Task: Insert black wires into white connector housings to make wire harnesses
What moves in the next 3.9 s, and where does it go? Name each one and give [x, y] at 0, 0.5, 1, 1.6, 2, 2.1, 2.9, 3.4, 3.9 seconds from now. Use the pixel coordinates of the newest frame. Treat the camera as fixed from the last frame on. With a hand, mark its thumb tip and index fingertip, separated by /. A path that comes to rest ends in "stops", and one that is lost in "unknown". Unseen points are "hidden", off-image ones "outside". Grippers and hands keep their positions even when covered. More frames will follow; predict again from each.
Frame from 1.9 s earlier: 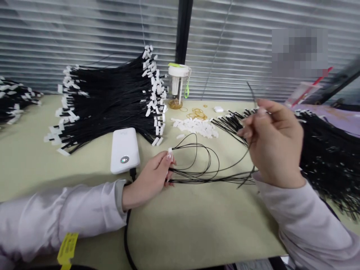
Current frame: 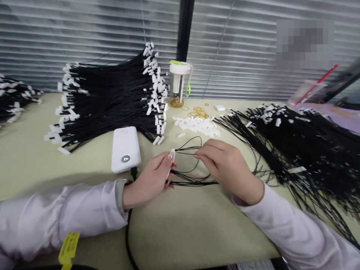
black wire harness with white connectors: [188, 169] [191, 177] [190, 180] [185, 165] [183, 163] [183, 163] [193, 165] [194, 171] [194, 168]
left hand: [174, 154]/[175, 167] [183, 167]/[179, 179] [184, 169]/[180, 183] [175, 154]/[176, 167] [173, 152]/[175, 164] [172, 152]/[174, 164] [173, 154]/[176, 166] stops
right hand: [200, 156]/[197, 158] [191, 163]/[187, 166] [198, 165]/[189, 169] [190, 171]/[190, 172] [187, 172]/[190, 173] [187, 171]/[191, 171] [230, 127]/[229, 120] unknown

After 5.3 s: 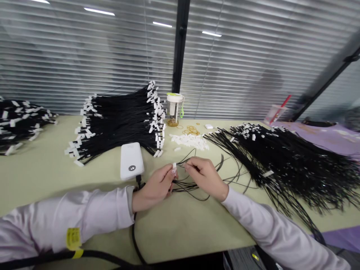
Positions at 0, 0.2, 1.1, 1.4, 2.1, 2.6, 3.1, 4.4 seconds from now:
black wire harness with white connectors: [186, 178] [185, 180] [180, 167] [182, 167] [183, 165] [188, 167] [184, 173] [183, 175]
left hand: [177, 169]/[175, 180] [177, 170]/[176, 182] [171, 163]/[172, 171] [171, 165]/[172, 172] [171, 166]/[172, 172] [169, 159]/[170, 168] [171, 160]/[172, 171] [170, 160]/[171, 172]
right hand: [186, 166]/[192, 176] [185, 166]/[191, 176] [179, 182]/[182, 191] [181, 185]/[181, 194] [182, 184]/[181, 190] [226, 134]/[223, 128] [187, 166]/[185, 169] [189, 168]/[186, 171]

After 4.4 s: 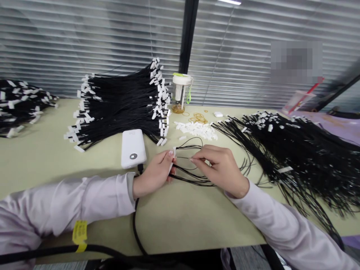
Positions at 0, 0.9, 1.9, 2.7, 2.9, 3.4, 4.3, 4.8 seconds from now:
black wire harness with white connectors: [188, 167] [189, 169] [187, 157] [192, 161] [194, 162] [188, 167] [189, 172] [187, 172]
left hand: [174, 150]/[175, 162] [178, 153]/[178, 165] [175, 151]/[176, 158] [175, 150]/[176, 157] [175, 151]/[177, 159] [179, 153]/[179, 164] [181, 157]/[179, 168] [179, 157]/[179, 168]
right hand: [196, 160]/[192, 163] [191, 162]/[186, 163] [191, 176]/[198, 187] [247, 123]/[247, 113] [268, 114]/[269, 103] [190, 159]/[192, 166] [186, 163]/[193, 173] [184, 163]/[193, 173]

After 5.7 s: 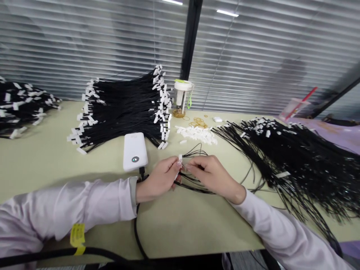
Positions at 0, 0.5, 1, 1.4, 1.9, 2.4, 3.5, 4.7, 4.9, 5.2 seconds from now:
black wire harness with white connectors: [191, 175] [192, 176] [189, 157] [191, 155] [191, 155] [194, 159] [189, 171] [188, 161] [187, 158] [188, 157]
left hand: [183, 162]/[181, 172] [184, 163]/[182, 173] [172, 151]/[174, 158] [176, 156]/[178, 162] [177, 159]/[177, 165] [175, 153]/[177, 161] [179, 155]/[179, 167] [174, 152]/[176, 160] [177, 154]/[178, 163] [177, 154]/[178, 163]
right hand: [188, 166]/[197, 177] [188, 167]/[192, 177] [212, 176]/[218, 186] [184, 178]/[182, 185] [183, 180]/[183, 188] [228, 145]/[224, 144] [191, 163]/[187, 164] [198, 181]/[202, 190] [182, 178]/[182, 184] [188, 175]/[187, 179]

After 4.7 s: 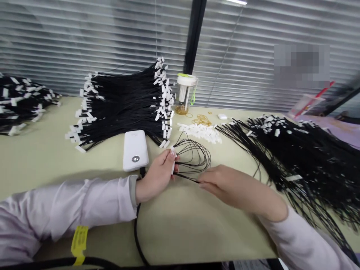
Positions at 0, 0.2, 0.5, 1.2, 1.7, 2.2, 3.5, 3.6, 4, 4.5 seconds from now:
black wire harness with white connectors: [191, 160] [191, 158] [191, 156] [198, 167] [194, 174] [193, 174] [190, 152] [191, 152] [194, 150] [199, 155]
left hand: [177, 150]/[178, 159] [179, 153]/[180, 163] [180, 153]/[180, 163] [180, 153]/[181, 165] [183, 155]/[183, 167] [183, 156]/[183, 169] [171, 148]/[175, 154] [172, 149]/[176, 155] [179, 154]/[181, 161] [178, 154]/[181, 161]
right hand: [202, 183]/[206, 191] [185, 179]/[184, 185] [191, 175]/[190, 180] [257, 128]/[264, 111] [194, 161]/[195, 166] [192, 163]/[191, 152] [214, 184]/[228, 196] [204, 180]/[214, 194] [192, 176]/[191, 187] [281, 125]/[277, 119]

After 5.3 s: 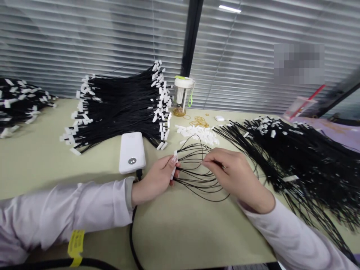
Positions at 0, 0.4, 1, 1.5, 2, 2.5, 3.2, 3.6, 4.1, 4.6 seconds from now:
black wire harness with white connectors: [195, 170] [194, 170] [195, 172] [189, 173] [187, 156] [195, 165] [193, 176] [192, 176] [194, 179] [177, 73]
left hand: [177, 157]/[180, 168] [177, 157]/[179, 169] [180, 157]/[180, 170] [181, 158]/[182, 170] [171, 152]/[174, 160] [178, 157]/[180, 167] [183, 163]/[182, 173] [184, 165]/[182, 175] [186, 164]/[182, 175] [70, 71]/[88, 75]
right hand: [206, 162]/[203, 167] [204, 162]/[201, 166] [205, 164]/[198, 165] [194, 166]/[192, 165] [217, 157]/[217, 161] [221, 145]/[219, 141] [190, 165]/[196, 176] [190, 166]/[197, 177] [192, 167]/[187, 152] [245, 57]/[251, 47]

